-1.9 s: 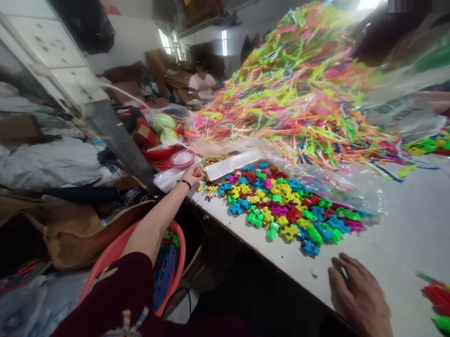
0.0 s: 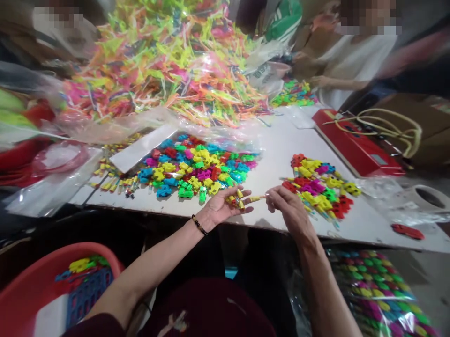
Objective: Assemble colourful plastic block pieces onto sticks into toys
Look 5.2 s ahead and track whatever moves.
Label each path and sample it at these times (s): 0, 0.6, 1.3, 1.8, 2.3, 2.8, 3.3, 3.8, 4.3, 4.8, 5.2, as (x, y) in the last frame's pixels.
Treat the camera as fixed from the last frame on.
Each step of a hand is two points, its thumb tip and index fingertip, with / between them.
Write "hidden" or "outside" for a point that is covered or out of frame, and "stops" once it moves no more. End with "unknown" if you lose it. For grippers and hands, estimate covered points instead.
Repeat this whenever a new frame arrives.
bunch of yellow sticks: (237, 199) (243, 216) (242, 203) (248, 206) (249, 222) (249, 212) (246, 216) (229, 193) (240, 196) (240, 203) (247, 207)
blue plastic block piece: hidden hidden (231, 193) (231, 193) (231, 193) (231, 193) (231, 193) (241, 177) (265, 197) (270, 206) (267, 211)
left hand: (237, 189)/(241, 188) (253, 211)/(253, 211) (245, 194)/(247, 191) (254, 202)/(257, 199) (261, 213)/(262, 213) unknown
right hand: (267, 191)/(267, 200) (250, 203)/(250, 202) (254, 209)/(255, 208) (262, 202)/(263, 204) (245, 201)/(246, 203) (243, 228)/(243, 201) (239, 218)/(238, 201) (245, 183)/(242, 176) (263, 202)/(262, 195) (272, 200)/(267, 199) (272, 201)/(263, 198)

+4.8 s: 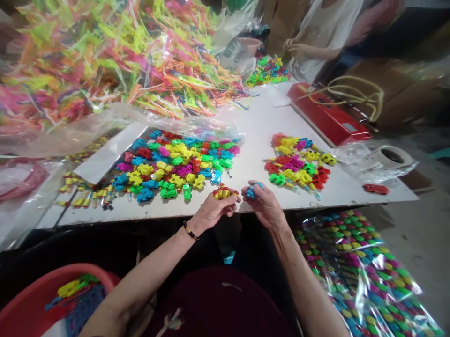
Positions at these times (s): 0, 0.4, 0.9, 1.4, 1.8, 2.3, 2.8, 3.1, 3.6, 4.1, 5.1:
bunch of yellow sticks: (223, 194) (230, 197) (228, 198) (229, 199) (231, 200) (231, 202) (231, 204) (231, 203) (230, 206) (221, 198) (214, 192)
blue plastic block piece: (252, 191) (250, 196) (250, 199) (252, 197) (249, 198) (252, 198) (252, 200) (252, 201) (250, 204) (248, 191) (265, 167)
blue plastic block piece: (217, 177) (217, 177) (217, 177) (217, 177) (217, 177) (217, 177) (217, 177) (217, 177) (217, 177) (217, 177) (234, 191)
left hand: (241, 196)/(237, 195) (249, 199)/(244, 200) (246, 202)/(243, 203) (248, 206)/(242, 205) (251, 206)/(245, 205) (250, 209)/(244, 207) (249, 210)/(244, 209) (250, 211)/(243, 213) (247, 214)/(240, 214) (234, 200)/(230, 202) (231, 195)/(229, 193)
right hand: (253, 185)/(249, 184) (254, 186)/(246, 184) (253, 188)/(251, 190) (253, 193)/(253, 189) (254, 193)/(252, 189) (254, 197)/(254, 194) (252, 199)/(251, 196) (253, 202)/(250, 197) (246, 204)/(244, 201) (245, 189)/(248, 186) (232, 198)/(237, 180)

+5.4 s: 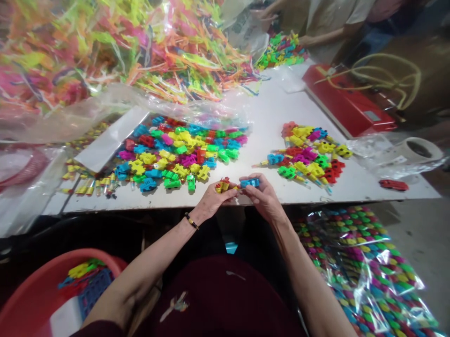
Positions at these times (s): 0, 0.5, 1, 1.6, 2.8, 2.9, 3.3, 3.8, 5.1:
bunch of yellow sticks: (224, 185) (226, 187) (226, 186) (227, 187) (214, 177) (218, 178) (224, 181) (224, 184) (223, 188)
blue plastic block piece: (249, 183) (247, 187) (248, 187) (245, 188) (281, 167) stops
green plastic block piece: (223, 156) (223, 156) (223, 156) (223, 156) (235, 175) (237, 179) (240, 180) (238, 186) (234, 189)
left hand: (240, 190)/(237, 187) (243, 193)/(236, 190) (243, 191)/(238, 192) (243, 194)/(234, 196) (225, 175)/(225, 179) (230, 177)/(229, 180) (236, 182)/(232, 184) (238, 188)/(232, 192) (240, 191)/(231, 191)
right hand: (247, 186)/(251, 178) (246, 184)/(245, 183) (244, 186)/(242, 184) (239, 188)/(240, 187) (235, 170)/(231, 167) (238, 173)/(233, 171) (241, 176)/(238, 175) (237, 181)/(234, 183) (231, 191)/(229, 190)

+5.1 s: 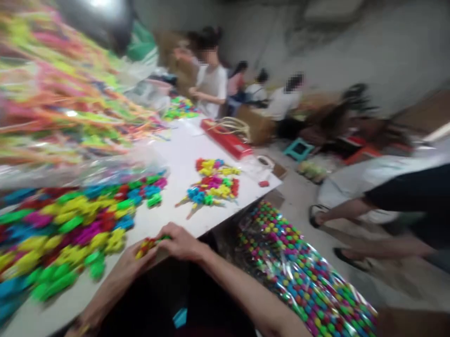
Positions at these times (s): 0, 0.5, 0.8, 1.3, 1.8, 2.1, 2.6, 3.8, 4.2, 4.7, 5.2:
bunch of yellow sticks: (146, 247) (138, 247) (134, 248) (125, 248) (146, 243) (148, 245) (151, 247) (150, 243) (132, 240) (139, 243) (144, 246)
green plastic block piece: (165, 240) (171, 218) (175, 206) (180, 188) stops
green plastic block piece: (154, 200) (154, 200) (154, 200) (154, 209) (168, 231) (173, 234) (174, 234) (173, 230) (192, 199) (189, 207) (186, 215)
blue plastic block piece: (152, 191) (152, 191) (152, 191) (152, 191) (152, 191) (152, 191) (152, 191) (152, 191) (152, 191) (159, 222) (160, 236)

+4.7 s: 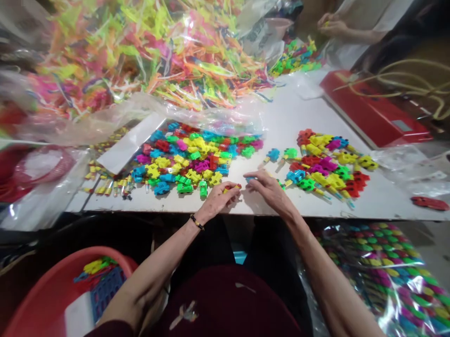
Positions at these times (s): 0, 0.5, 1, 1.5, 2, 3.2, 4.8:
bunch of yellow sticks: (231, 189) (233, 193) (234, 194) (236, 198) (244, 209) (250, 221) (248, 219)
green plastic block piece: (283, 179) (276, 185) stops
blue plastic block piece: (250, 180) (251, 193) (249, 193) (257, 199) (268, 212) (278, 225) (270, 227)
left hand: (242, 186)/(240, 189) (247, 194)/(245, 195) (248, 195)/(245, 198) (253, 200)/(247, 198) (267, 213)/(255, 209) (265, 225)/(262, 224) (261, 231)/(259, 228)
right hand: (248, 179)/(242, 176) (251, 191)/(247, 189) (250, 192)/(246, 192) (254, 202)/(249, 197) (260, 215)/(259, 210) (269, 231)/(269, 223) (265, 234)/(259, 226)

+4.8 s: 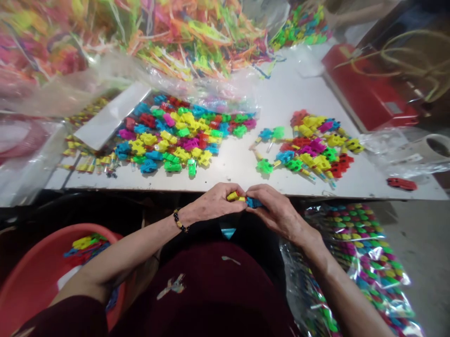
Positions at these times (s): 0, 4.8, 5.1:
left hand: (245, 207)/(244, 205) (222, 168)/(220, 168) (220, 174)/(222, 175)
right hand: (249, 209)/(243, 202) (236, 119)/(237, 121) (230, 150)/(237, 133)

